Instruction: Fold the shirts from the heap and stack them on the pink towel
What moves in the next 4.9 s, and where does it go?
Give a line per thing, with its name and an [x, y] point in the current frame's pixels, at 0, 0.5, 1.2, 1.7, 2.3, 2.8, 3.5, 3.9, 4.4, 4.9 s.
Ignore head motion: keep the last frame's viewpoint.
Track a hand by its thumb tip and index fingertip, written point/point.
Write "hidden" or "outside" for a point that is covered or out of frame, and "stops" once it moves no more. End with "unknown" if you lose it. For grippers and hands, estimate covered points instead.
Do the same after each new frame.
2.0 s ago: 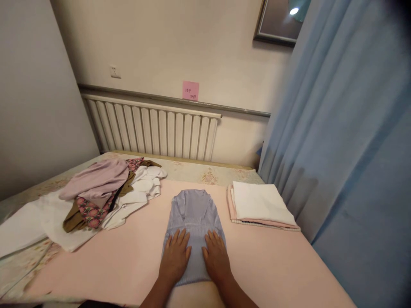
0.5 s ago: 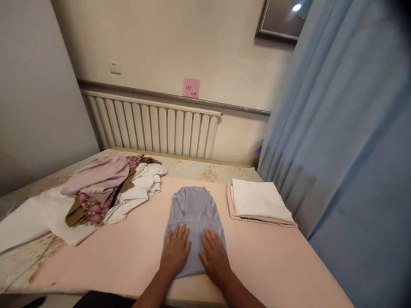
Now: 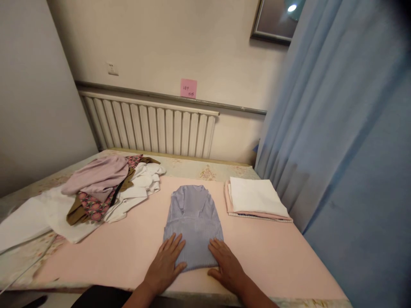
blue ribbed shirt: [193, 224] [193, 225] [196, 251] [193, 235] stops
left hand: [183, 263]/[186, 241] [163, 265]/[177, 253] [164, 284]/[171, 271] [173, 212]/[173, 217] [191, 232]/[194, 222] [190, 232]/[187, 220] [178, 234]/[177, 223] [175, 234]/[173, 223] [173, 234]/[169, 236] [180, 230]/[178, 232]
right hand: [212, 272]/[208, 246] [223, 259]/[211, 248] [237, 269]/[230, 268] [212, 209]/[211, 212] [198, 233]/[194, 222] [204, 231]/[205, 219] [207, 230]/[207, 219] [209, 229]/[209, 220] [219, 230]/[221, 233] [212, 232]/[214, 232]

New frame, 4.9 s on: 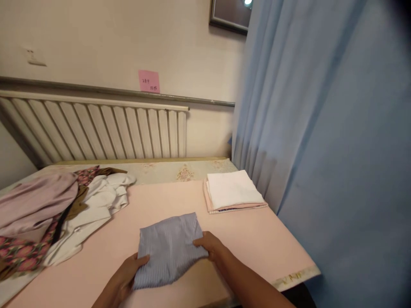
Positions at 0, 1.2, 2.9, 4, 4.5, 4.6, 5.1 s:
blue ribbed shirt: [170, 250] [233, 187] [235, 191] stops
mauve-pink button-up shirt: [32, 204] [32, 204] [32, 204] [32, 204] [22, 203] [19, 199] [93, 236]
left hand: [153, 252]/[151, 254] [220, 189]/[217, 190] [171, 235]/[172, 225] [40, 231]/[22, 221] [4, 224]/[13, 220] outside/[1, 213] [137, 248]/[148, 232]
right hand: [192, 242]/[193, 241] [251, 190]/[250, 189] [232, 193]/[231, 189] [176, 263]/[167, 263] unknown

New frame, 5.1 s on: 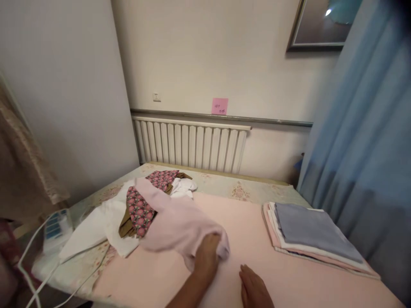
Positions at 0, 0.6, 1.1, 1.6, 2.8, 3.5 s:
mauve-pink button-up shirt: [180, 224] [198, 250] [198, 249] [199, 249] [222, 267] [218, 260]
left hand: [212, 251]/[221, 240] [215, 304]/[215, 282] [193, 276]/[195, 256] [190, 275]/[192, 255] [193, 274]/[195, 257] [196, 272]/[200, 256]
right hand: [246, 284]/[239, 272] [253, 287]/[249, 271] outside/[238, 287] [236, 292]/[229, 287] outside outside

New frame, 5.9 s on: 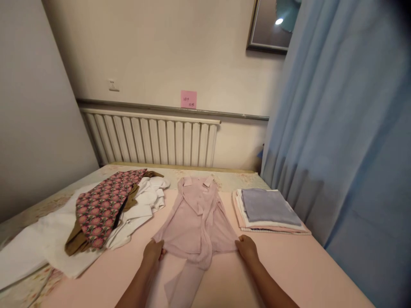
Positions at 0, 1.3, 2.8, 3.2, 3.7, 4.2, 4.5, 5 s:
mauve-pink button-up shirt: [196, 222] [201, 247] [205, 246] [205, 246] [204, 248] [204, 249] [204, 249] [203, 254]
left hand: [163, 239]/[164, 243] [152, 275]/[148, 286] [152, 279]/[153, 287] [152, 279]/[153, 285] [149, 282]/[148, 290] [152, 283]/[149, 294] [151, 286]/[149, 294] [149, 295]/[147, 303]
right hand: [239, 242]/[239, 246] [233, 306]/outside [294, 235]/[291, 231] [257, 271]/[257, 274] [263, 280]/[258, 274] [263, 277]/[261, 278] [262, 286]/[259, 279] [257, 279]/[251, 269]

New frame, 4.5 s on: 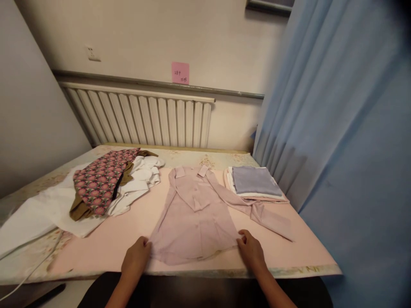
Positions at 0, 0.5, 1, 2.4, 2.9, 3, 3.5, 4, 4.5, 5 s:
left hand: [149, 242]/[148, 247] [148, 247]/[146, 253] [150, 247]/[149, 250] [174, 240]/[177, 241] [182, 244]/[183, 247] [186, 243]/[184, 247] [170, 214]/[173, 214] [171, 213]/[173, 209] stops
right hand: [241, 238]/[239, 234] [237, 233]/[233, 227] [222, 238]/[217, 231] [222, 238]/[217, 231] [222, 237]/[217, 231] [221, 237]/[217, 231] [221, 237]/[217, 230] [211, 206]/[209, 208] [192, 188]/[194, 187] [193, 190]/[192, 191]

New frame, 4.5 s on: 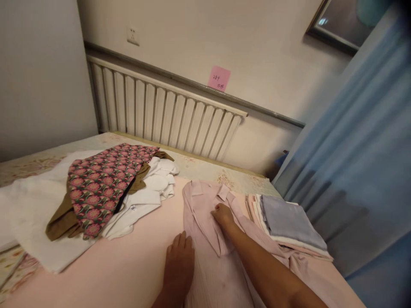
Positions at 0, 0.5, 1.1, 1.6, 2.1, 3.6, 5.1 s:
mauve-pink button-up shirt: [218, 255] [218, 256] [218, 253] hidden hidden [220, 253] [219, 247]
left hand: [189, 249]/[191, 240] [188, 249]/[191, 240] [187, 249]/[190, 240] [188, 249]/[191, 240] [189, 249]/[191, 243] [198, 256]/[201, 244] [206, 265]/[207, 267]
right hand: [214, 211]/[215, 210] [214, 215]/[213, 215] [247, 192]/[248, 188] unknown

